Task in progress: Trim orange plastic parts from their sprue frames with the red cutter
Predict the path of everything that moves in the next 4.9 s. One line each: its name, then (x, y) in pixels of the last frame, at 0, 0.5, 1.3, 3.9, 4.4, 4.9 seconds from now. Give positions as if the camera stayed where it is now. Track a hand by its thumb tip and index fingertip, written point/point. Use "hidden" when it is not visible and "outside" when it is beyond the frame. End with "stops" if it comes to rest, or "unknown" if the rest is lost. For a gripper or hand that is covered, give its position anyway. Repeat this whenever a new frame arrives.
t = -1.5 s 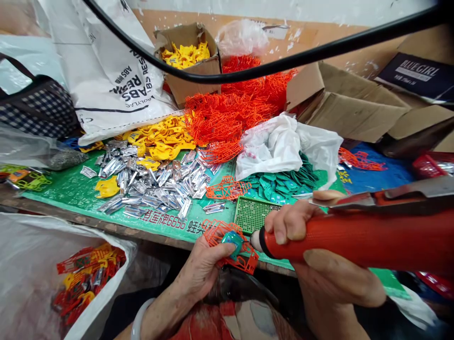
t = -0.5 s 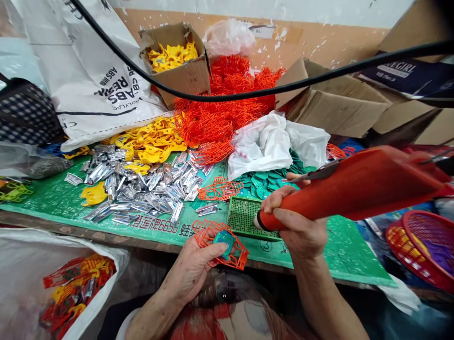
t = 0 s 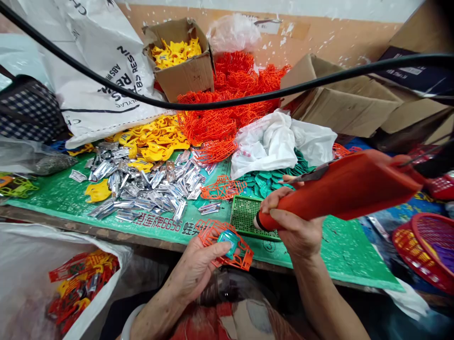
red electric screwdriver: (340, 191) (343, 191) hidden hidden (386, 152) (367, 123)
orange plastic frame with teal piece: (228, 245) (225, 245) (224, 245) (223, 253) (221, 247) (219, 255)
left hand: (233, 243)/(232, 233) (229, 240)/(230, 232) (230, 242)/(229, 232) (232, 247)/(231, 240) (227, 247)/(230, 235) (220, 244)/(227, 244)

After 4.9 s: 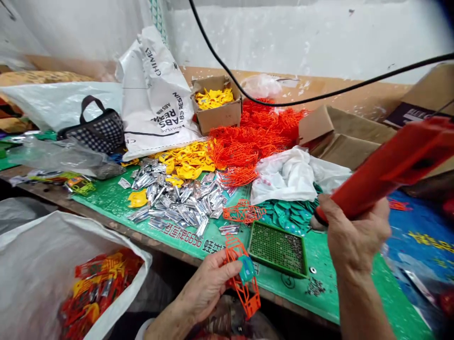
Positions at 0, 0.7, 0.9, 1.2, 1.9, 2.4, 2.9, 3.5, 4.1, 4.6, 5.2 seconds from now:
red electric screwdriver: (379, 175) (344, 140) stops
orange plastic frame with teal piece: (244, 273) (218, 269) (216, 263) (215, 261) (221, 245) (235, 247) (250, 241) (251, 245) (256, 246) (255, 249) (253, 249)
small chrome part: (229, 230) (223, 230) (223, 228) (226, 226) (231, 262) (239, 260) (257, 262) (260, 270) (253, 262) (254, 267) (252, 267)
left hand: (245, 262)/(251, 264) (216, 263)/(222, 257) (213, 263)/(217, 253) (212, 261)/(215, 252) (222, 252)/(232, 246) (238, 251)/(245, 245) (245, 272)/(264, 263) (242, 272)/(266, 269) (233, 264)/(242, 265) (236, 267)/(249, 270) (239, 267)/(247, 275)
right hand: (320, 199)/(356, 184) (230, 229)/(227, 232) (229, 232)/(227, 231) (231, 228)/(225, 231) (228, 261)/(230, 255) (244, 261)/(246, 255) (255, 269)/(257, 262) (260, 278)/(264, 272) (265, 274)/(260, 261) (262, 277)/(263, 265) (263, 274)/(257, 266)

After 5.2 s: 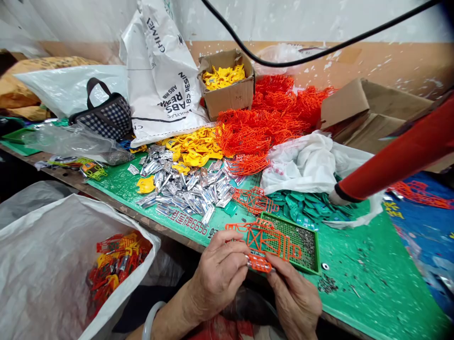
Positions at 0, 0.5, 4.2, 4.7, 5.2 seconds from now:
red electric screwdriver: (401, 156) (401, 156) (371, 206) (377, 223) (354, 217)
orange plastic frame with teal piece: (260, 242) (257, 241) hidden (243, 266) (242, 265)
small chrome part: (258, 262) (258, 261) hidden (250, 251) (250, 250)
right hand: (270, 268)/(264, 259) (269, 267)/(262, 259) (291, 224)/(298, 222) (320, 235)/(351, 189) (295, 233)/(324, 191)

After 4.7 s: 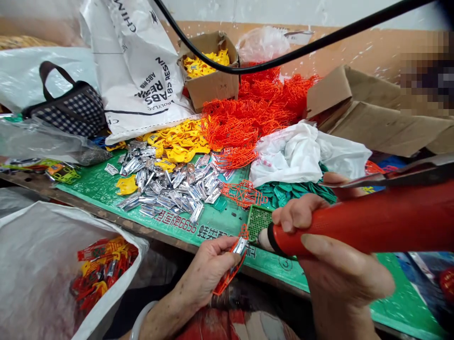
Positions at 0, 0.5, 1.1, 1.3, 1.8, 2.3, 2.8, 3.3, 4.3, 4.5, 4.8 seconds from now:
red electric screwdriver: (365, 222) (348, 215) (352, 224) (362, 229) (389, 223) (379, 209) (370, 212) (385, 203) (370, 199) (366, 203) (354, 202)
orange plastic frame with teal piece: (233, 263) (232, 262) (232, 263) (232, 262) (236, 256) (237, 246) (235, 252) (237, 255) stops
small chrome part: (240, 246) (240, 246) (240, 247) (239, 245) (240, 239) (230, 239) (230, 241) (233, 244) stops
left hand: (246, 259)/(253, 249) (249, 257)/(255, 250) (247, 259)/(254, 248) (246, 258)/(253, 245) (248, 247)/(250, 239) (237, 240)/(237, 237) (236, 243)/(238, 233) (239, 238)/(238, 243) stops
right hand: (305, 232)/(336, 181) (281, 231)/(310, 185) (276, 238)/(303, 194) (277, 240)/(302, 200) (301, 229)/(342, 192) (291, 225)/(303, 214) (287, 226)/(296, 221) (297, 223)/(315, 203) (288, 219)/(305, 200) (287, 221)/(301, 204) (278, 221)/(285, 218)

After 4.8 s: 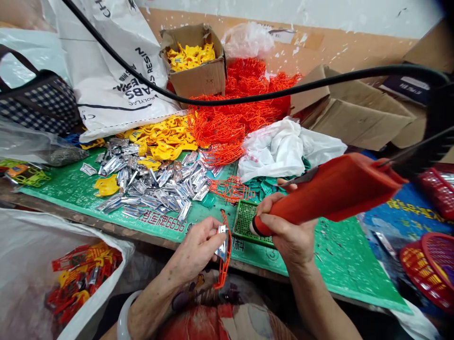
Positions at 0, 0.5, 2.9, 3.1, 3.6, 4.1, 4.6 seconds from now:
red electric screwdriver: (328, 192) (324, 193) (335, 205) (345, 173) (306, 163) (332, 151) (364, 105)
orange plastic frame with teal piece: (226, 250) (226, 251) (225, 252) (227, 245) (250, 263) (226, 272) (178, 270)
small chrome part: (221, 240) (223, 241) (222, 244) (217, 247) (233, 253) (209, 268) (161, 275)
left hand: (228, 233)/(225, 237) (229, 233)/(225, 238) (230, 233)/(227, 237) (222, 234)/(220, 240) (244, 240)/(241, 231) (212, 270)/(217, 247) (167, 268)/(171, 248)
right hand: (262, 214)/(268, 211) (258, 215)/(266, 213) (239, 243)/(251, 232) (267, 205)/(279, 201) (286, 180)/(296, 173) (246, 201)/(271, 177) (180, 220)/(188, 209)

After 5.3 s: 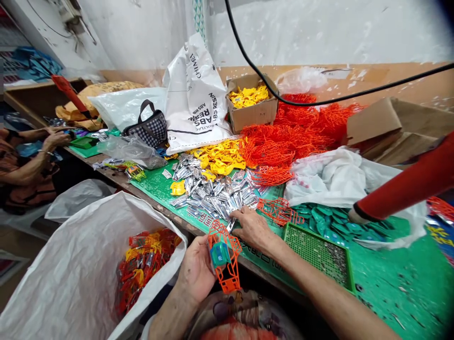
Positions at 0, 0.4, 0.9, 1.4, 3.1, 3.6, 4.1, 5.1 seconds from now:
orange plastic frame with teal piece: (223, 257) (233, 251) (247, 243) (255, 244) hidden hidden hidden (280, 238)
small chrome part: (231, 225) (236, 222) (264, 238) (275, 238) hidden hidden hidden hidden
small chrome part: hidden hidden hidden hidden hidden hidden (406, 240) (301, 239)
right hand: (235, 230)/(231, 220) (242, 226)/(243, 226) (266, 246)/(263, 222) (273, 237)/(265, 225) (368, 222)/(362, 221) unknown

